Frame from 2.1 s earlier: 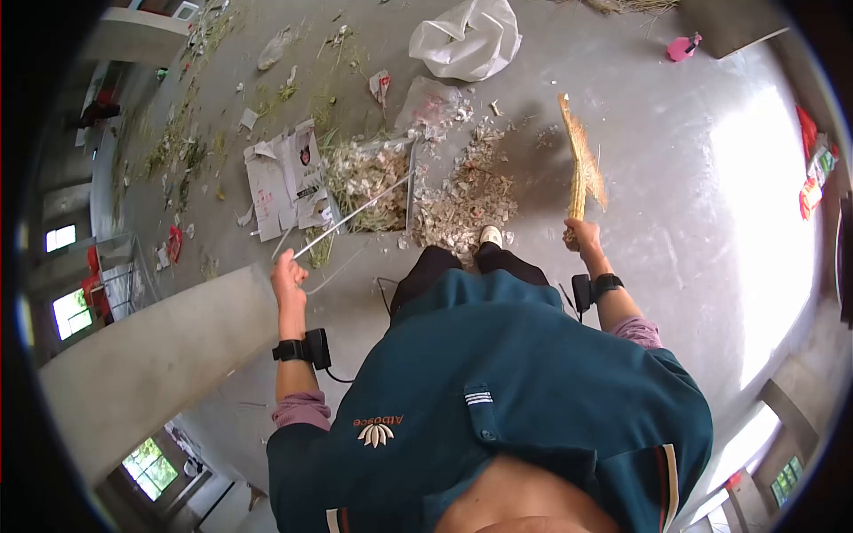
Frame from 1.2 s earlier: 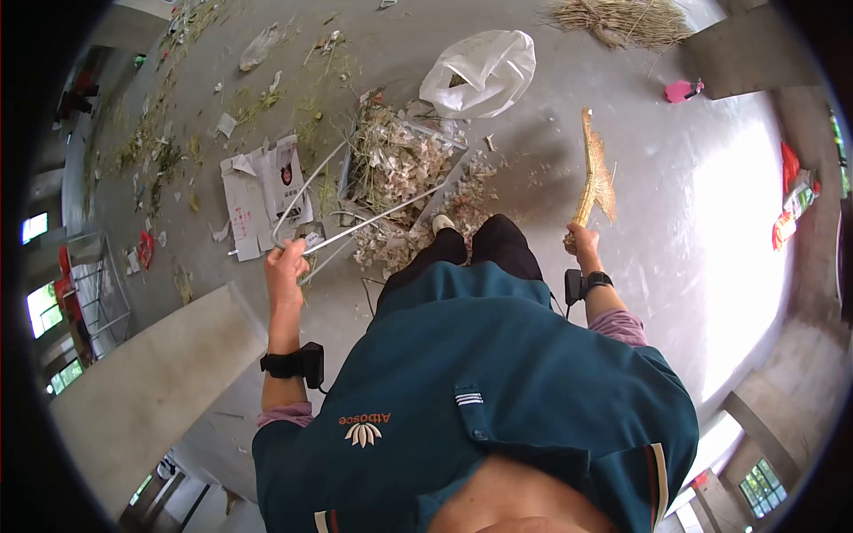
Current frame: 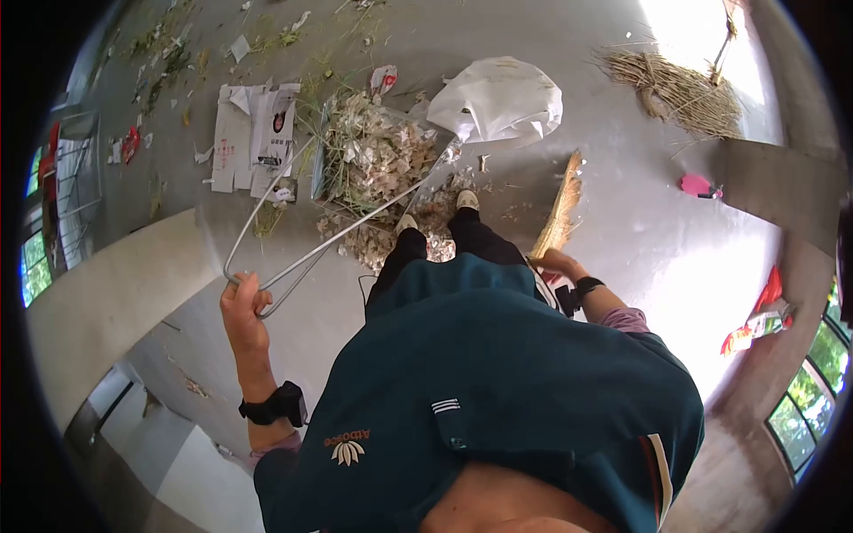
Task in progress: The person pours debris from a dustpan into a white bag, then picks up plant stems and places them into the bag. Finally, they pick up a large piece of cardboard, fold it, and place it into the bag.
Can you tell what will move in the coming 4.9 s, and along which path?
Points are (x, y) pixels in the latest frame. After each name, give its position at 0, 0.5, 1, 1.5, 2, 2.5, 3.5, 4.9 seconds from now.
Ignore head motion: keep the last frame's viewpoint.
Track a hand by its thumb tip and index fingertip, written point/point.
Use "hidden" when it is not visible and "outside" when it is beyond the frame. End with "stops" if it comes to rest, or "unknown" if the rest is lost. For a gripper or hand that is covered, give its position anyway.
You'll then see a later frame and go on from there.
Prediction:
metal dustpan with long handle: (373, 160) (382, 144) (373, 129) (369, 139) (377, 145) (381, 141) (408, 166) (395, 173)
straw broom: (565, 207) (583, 171) stops
white woven bag: (497, 101) (497, 101) (479, 91) (469, 92) (472, 88) (456, 97) (469, 102) (464, 114)
left hand: (249, 276)/(246, 298) (260, 285)/(259, 312) (255, 270)/(254, 297) (249, 282)/(250, 308) (252, 292)/(252, 320) (245, 297)/(252, 318) (230, 372)/(236, 396) (258, 314)/(268, 329)
right hand: (532, 263)/(540, 270) (542, 92)/(525, 75) (519, 75)/(520, 73) (518, 54)/(517, 62) (535, 56)/(526, 65) (497, 109)/(491, 113) (491, 142)/(493, 133) (516, 128)/(519, 109)

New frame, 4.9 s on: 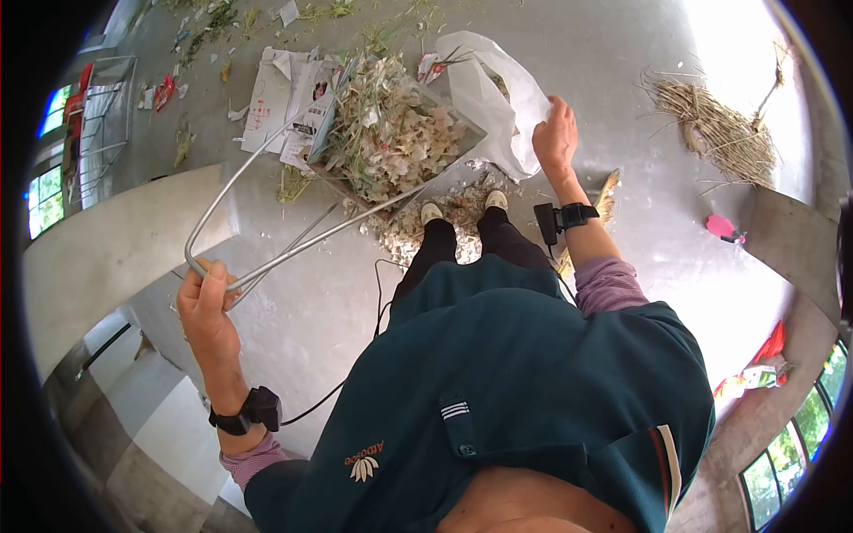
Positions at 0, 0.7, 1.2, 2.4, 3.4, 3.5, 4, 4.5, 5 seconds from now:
metal dustpan with long handle: (391, 137) (405, 106) (421, 109) (417, 168) (390, 144) (383, 138) (385, 124) (387, 125) (401, 124)
white woven bag: (496, 101) (511, 80) (521, 77) (513, 128) (496, 106) (494, 103) (498, 121) (493, 128) (493, 129)
left hand: (214, 266)/(222, 284) (220, 232)/(228, 262) (245, 242)/(261, 261) (269, 278)/(274, 288) (253, 278)/(242, 293) (252, 281)/(236, 298) (270, 306)/(230, 309) (293, 341)/(251, 330) (317, 362)/(277, 340)
right hand: (546, 121)/(552, 100) (490, 118)/(497, 120) (474, 123)/(467, 101) (447, 199)/(434, 190) (493, 105)/(498, 105) (490, 99)/(495, 100) (476, 71)/(488, 78) (496, 52)/(503, 61) (514, 53)/(508, 57)

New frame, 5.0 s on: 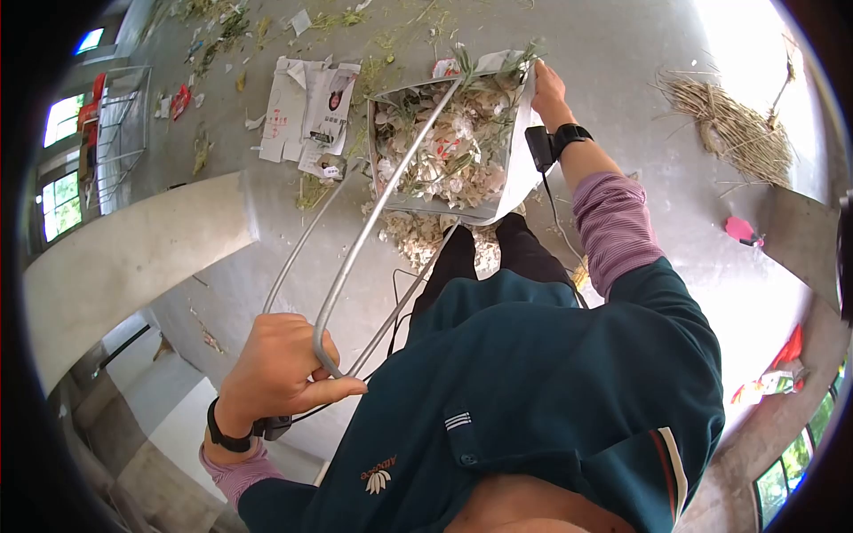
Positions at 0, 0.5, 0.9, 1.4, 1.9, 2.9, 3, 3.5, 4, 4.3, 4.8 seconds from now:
metal dustpan with long handle: (440, 153) (458, 161) (506, 172) (559, 177) (567, 186) (582, 202) (580, 201) (604, 216) (592, 215) (579, 203) (601, 191)
white woven bag: (520, 140) (533, 136) (543, 126) (554, 119) (560, 122) (563, 118) (558, 116) (550, 111) (572, 128) (568, 122) (561, 123)
left hand: (361, 394)/(321, 374) (400, 296)/(350, 284) (445, 209)/(406, 217) (482, 217)/(459, 210) (446, 143)/(442, 129) (374, 65)/(366, 104) (343, 62)/(342, 99) (373, 114)/(372, 175) (386, 168)/(404, 162) (445, 187)/(452, 181) (550, 183)/(536, 186)
right hand: (538, 61)/(532, 65) (491, 93)/(493, 94) (544, 151)/(554, 135) (550, 198)/(559, 197) (572, 200)/(566, 202) (608, 188)/(601, 185) (600, 183)/(591, 182) (582, 177)/(579, 184) (539, 215)/(542, 219) (559, 191)/(558, 194) (539, 196)/(533, 173)

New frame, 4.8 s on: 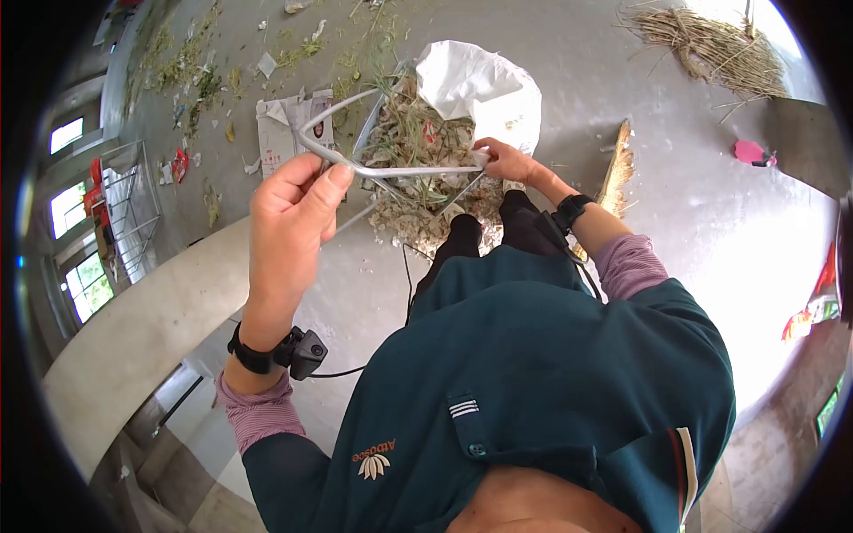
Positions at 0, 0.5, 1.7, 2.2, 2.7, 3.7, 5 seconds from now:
metal dustpan with long handle: (416, 153) (431, 145) (353, 139) (356, 138) (361, 150) (444, 101) (445, 114)
white woven bag: (485, 93) (483, 88) (465, 95) (467, 85) (465, 99) (485, 75) (476, 73)
left hand: (345, 170)/(352, 174) (298, 212)/(341, 223) (324, 245)/(314, 264) (322, 238)/(320, 243) (354, 195)/(341, 217) (373, 65)/(375, 112) (386, 91)/(383, 129)
right hand: (484, 167)/(475, 148) (478, 151)/(487, 148) (423, 76)/(435, 71) (431, 104)/(437, 96) (426, 94)/(432, 95) (499, 90)/(505, 89) (503, 96)/(508, 93)

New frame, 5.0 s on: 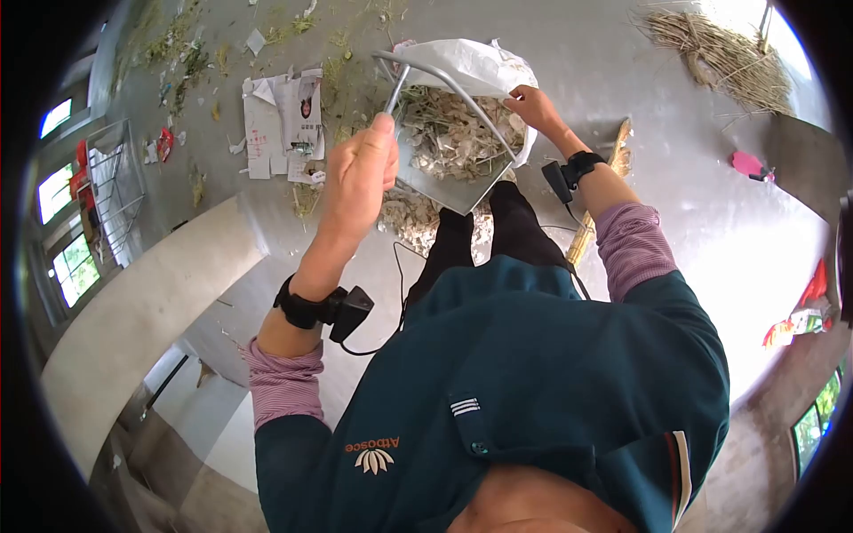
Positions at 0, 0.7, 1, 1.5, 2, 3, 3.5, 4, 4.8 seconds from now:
metal dustpan with long handle: (450, 153) (442, 143) (447, 146) (452, 142) (456, 152) (442, 187) (438, 184) (424, 148) (370, 152)
white woven bag: (480, 73) (478, 74) (476, 71) (476, 71) (474, 76) (471, 80) (469, 80) (458, 68) (458, 68)
left hand: (382, 121)/(377, 167) (369, 101)/(363, 152) (353, 117)/(354, 166) (344, 149)/(347, 208) (347, 152)/(353, 213) (335, 179)/(343, 232) (347, 167)/(352, 216) (356, 202)/(353, 252) (323, 240)/(316, 275)
right hand: (507, 102)/(512, 98) (503, 109)/(507, 106) (505, 103)/(509, 99) (507, 108)/(509, 104) (509, 112)/(513, 108) (503, 116)/(507, 112) (511, 115)/(512, 107) (463, 136)/(441, 131) (441, 146)/(420, 144)

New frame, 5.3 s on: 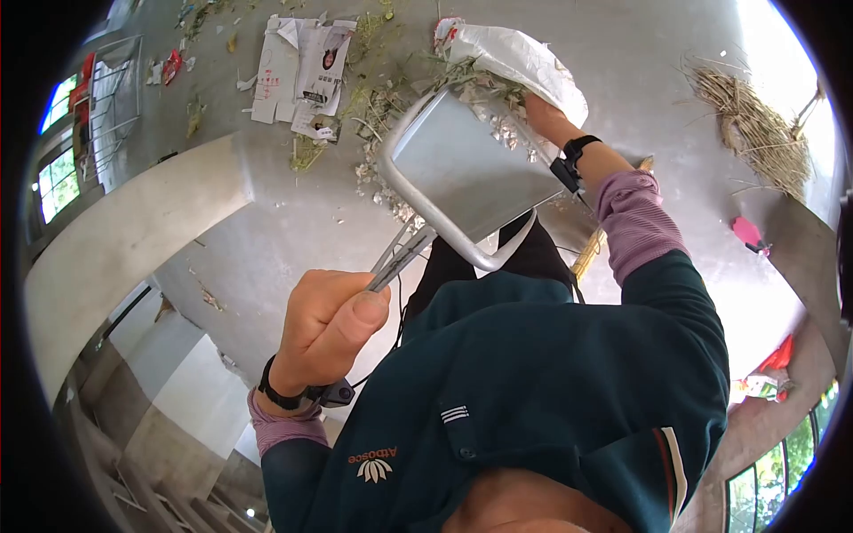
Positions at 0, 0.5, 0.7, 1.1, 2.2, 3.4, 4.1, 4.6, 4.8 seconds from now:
metal dustpan with long handle: (469, 167) (468, 188) (460, 185) (451, 189) (403, 199) (413, 196) (425, 208) (419, 218) (415, 221)
white woven bag: (520, 64) (520, 64) (520, 64) (522, 69) (529, 90) (515, 85) (565, 97) (550, 89) (550, 89)
left hand: (375, 300)/(362, 326) (373, 359)/(356, 365) (381, 341)/(364, 351) (377, 338)/(363, 351) (288, 281)/(305, 314) (317, 264)/(328, 295) (316, 268)/(328, 299) (317, 281)/(331, 312) (315, 285)/(329, 314)
right hand: (529, 99)/(527, 85) (512, 102)/(503, 92) (534, 109)/(529, 100) (508, 83)/(509, 69) (565, 95)/(586, 86) (551, 109)/(553, 106) (668, 153)/(667, 141) (567, 141)/(568, 118) (531, 134)/(543, 129)

